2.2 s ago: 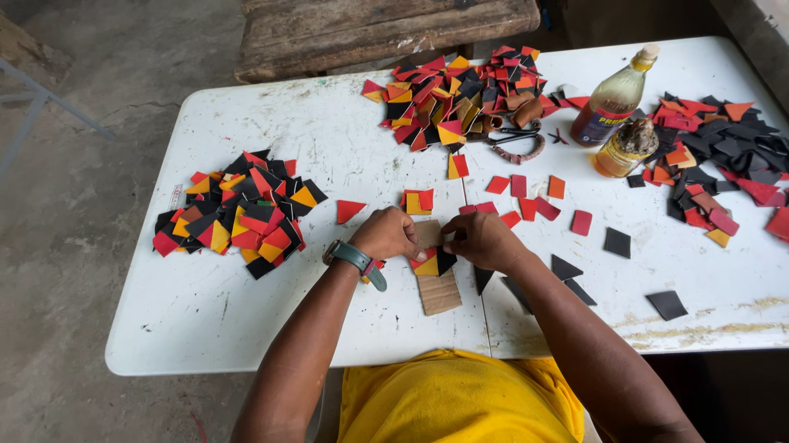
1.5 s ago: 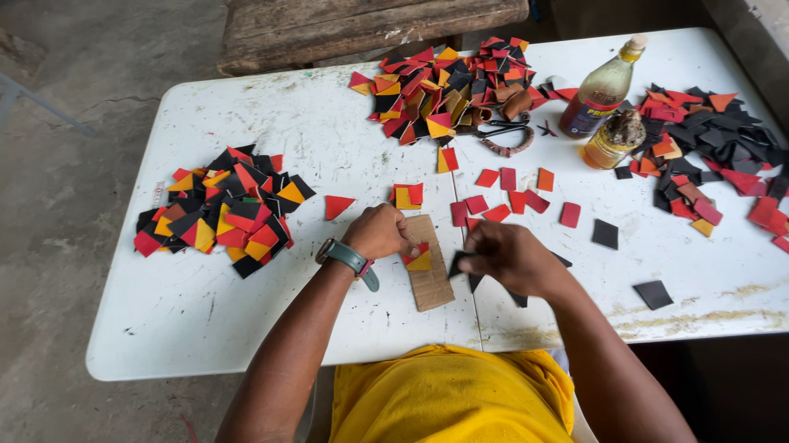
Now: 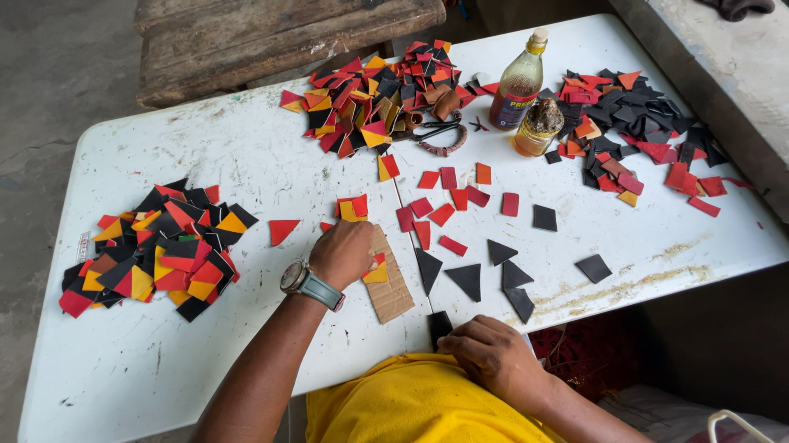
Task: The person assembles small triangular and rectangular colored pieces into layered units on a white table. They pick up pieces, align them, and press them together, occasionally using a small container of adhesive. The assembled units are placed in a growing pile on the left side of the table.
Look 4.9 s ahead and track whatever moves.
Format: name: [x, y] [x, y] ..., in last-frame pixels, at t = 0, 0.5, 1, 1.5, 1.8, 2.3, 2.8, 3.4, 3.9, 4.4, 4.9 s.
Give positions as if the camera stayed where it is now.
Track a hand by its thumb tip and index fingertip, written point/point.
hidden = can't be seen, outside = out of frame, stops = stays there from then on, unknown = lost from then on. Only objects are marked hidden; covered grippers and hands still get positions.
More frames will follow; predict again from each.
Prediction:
wide black triangular piece: [466, 281] [466, 281] [464, 281] [394, 268] [392, 271] [392, 272] [390, 270] [410, 248] [469, 303] stops
narrow black triangular piece: [427, 268] [427, 268] [427, 268] [427, 268] [427, 268] [427, 268] [427, 268] [427, 268] [427, 268] [395, 277] [392, 272]
right hand: [447, 359]/[439, 344] [490, 291]/[482, 278] [470, 275]/[466, 255] [404, 256]/[401, 250] [402, 266]/[406, 260] [399, 267]/[404, 259] [399, 265]/[404, 258] [421, 247]/[423, 241] [456, 279]/[464, 267] [408, 270]/[410, 259] [407, 263]/[417, 253]

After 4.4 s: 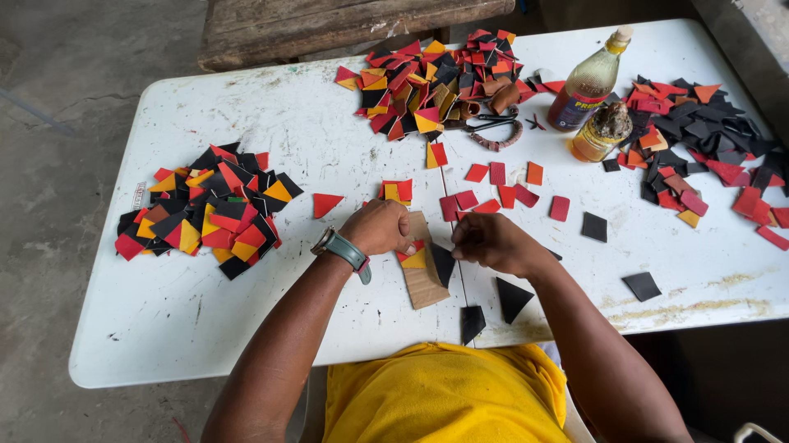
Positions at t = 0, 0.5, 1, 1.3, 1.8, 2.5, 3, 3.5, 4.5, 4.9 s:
narrow black triangular piece: [443, 262] [437, 258] [450, 261] [473, 263] [473, 263] [473, 263] [473, 263] [473, 263] [451, 249] [441, 251]
left hand: [413, 254]/[400, 237] [415, 255]/[402, 236] [414, 254]/[400, 237] [418, 250]/[404, 237] [414, 243]/[416, 231] [418, 243]/[417, 235] [280, 213]/[277, 209] [291, 242]/[283, 236] [409, 257]/[407, 237] [410, 258]/[407, 237]
right hand: [454, 257]/[457, 247] [452, 251]/[464, 242] [465, 255]/[476, 247] [492, 257]/[495, 248] [644, 223]/[640, 214] [658, 229]/[646, 211] [567, 230]/[556, 215] [496, 248]/[485, 238] [456, 246]/[446, 233] [445, 245]/[438, 229]

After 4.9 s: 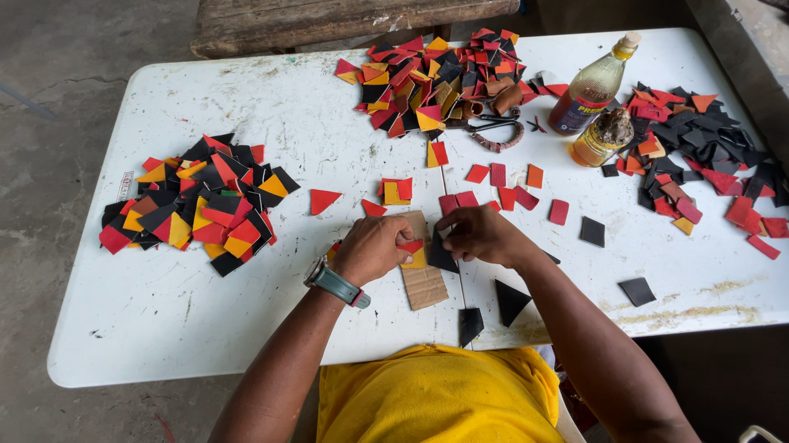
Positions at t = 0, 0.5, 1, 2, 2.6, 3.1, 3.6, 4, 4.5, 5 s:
narrow black triangular piece: [441, 253] [437, 257] [469, 258] stops
black angular four-sided piece: [554, 311] [554, 311] [554, 311] [554, 311] [554, 311] [558, 310] [565, 307] [545, 317] [433, 249] [435, 253]
left hand: [410, 260]/[408, 238] [411, 262]/[409, 239] [395, 245]/[392, 230] [418, 309]/[412, 296] [423, 302]/[415, 291] [423, 301]/[418, 292] [419, 301]/[414, 293] [416, 306]/[410, 297] [414, 276]/[399, 221] [413, 269]/[403, 228]
right hand: [446, 248]/[439, 231] [437, 249]/[435, 239] [470, 258]/[466, 237] [633, 265]/[626, 253] [645, 241]/[636, 227] [568, 318]/[572, 289] [577, 313]/[570, 302] [558, 313]/[553, 307] [443, 246]/[441, 226] [441, 250]/[444, 232]

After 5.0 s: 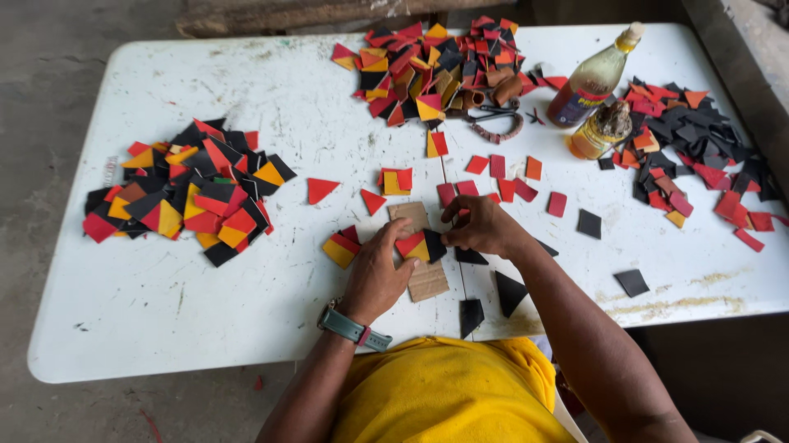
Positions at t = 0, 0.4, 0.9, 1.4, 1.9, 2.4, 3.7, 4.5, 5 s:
left hand: [416, 262]/[406, 220] [414, 262]/[404, 220] [390, 252]/[384, 229] [433, 268]/[416, 223] [431, 260]/[426, 213] [382, 263]/[378, 246] [419, 259]/[409, 229] [433, 253]/[429, 234] [422, 251]/[419, 236]
right hand: [444, 242]/[446, 225] [443, 244]/[446, 226] [485, 224]/[484, 220] [513, 244]/[508, 240] [504, 246]/[499, 241] [495, 243]/[488, 239] [441, 260]/[438, 232] [458, 256]/[449, 230] [445, 255]/[441, 236]

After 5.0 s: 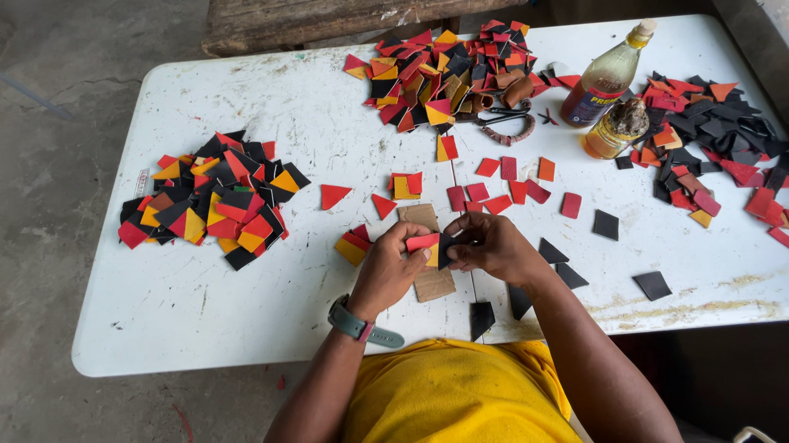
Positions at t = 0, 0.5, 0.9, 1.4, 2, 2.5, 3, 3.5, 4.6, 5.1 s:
black angular four-sided piece: [448, 250] [557, 225] [631, 272] [638, 244] [632, 250] stops
black square piece: [605, 224] [605, 224] [605, 224] [605, 224] [605, 224] [607, 215] [459, 250] [459, 253] [448, 250] [448, 250]
brown cardboard strip: [427, 253] [427, 253] [427, 253] [427, 253] [427, 253] [427, 253] [427, 253] [427, 253] [433, 246] [456, 257]
left hand: [428, 249]/[425, 233] [420, 241]/[420, 235] [397, 226]/[413, 223] [413, 241]/[411, 224] [421, 244]/[423, 228] [421, 251]/[417, 227] [433, 259]/[428, 232] [431, 259]/[426, 231] [422, 265]/[405, 216] [391, 248]/[383, 214]
right hand: [452, 252]/[448, 234] [571, 229]/[569, 219] [641, 272]/[646, 258] [646, 249]/[659, 236] [727, 219]/[730, 215] [611, 221]/[626, 209] [468, 256]/[464, 228] [467, 257]/[464, 227] [480, 249]/[458, 205] [480, 246]/[455, 203]

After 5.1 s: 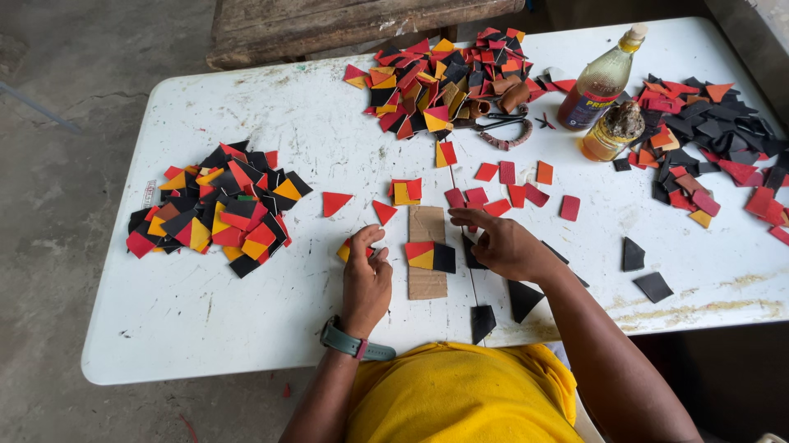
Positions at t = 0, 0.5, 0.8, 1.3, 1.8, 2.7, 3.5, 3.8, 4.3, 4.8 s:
red and yellow joined piece: [419, 255] [419, 251] [417, 254] [415, 246] [419, 245] [417, 255] [425, 258] [425, 259] [433, 258] [448, 235]
black square piece: [444, 257] [441, 257] [446, 258] [448, 247] [454, 246] [446, 256] [455, 261] [455, 261] [458, 256] [484, 237]
left hand: [388, 255]/[379, 222] [432, 253]/[416, 241] [428, 257]/[418, 224] [431, 261]/[430, 236] [434, 259]/[428, 236] [426, 254]/[429, 238] [436, 252]/[435, 244] [436, 249]/[434, 240] [442, 248]/[445, 238] [466, 253]/[458, 230]
right hand: [476, 250]/[449, 208] [465, 260]/[464, 220] [459, 264]/[451, 232] [457, 263]/[450, 248] [457, 259]/[455, 247] [449, 262]/[448, 263] [454, 253]/[450, 250] [453, 253]/[449, 248] [452, 253]/[455, 249] [483, 252]/[480, 222]

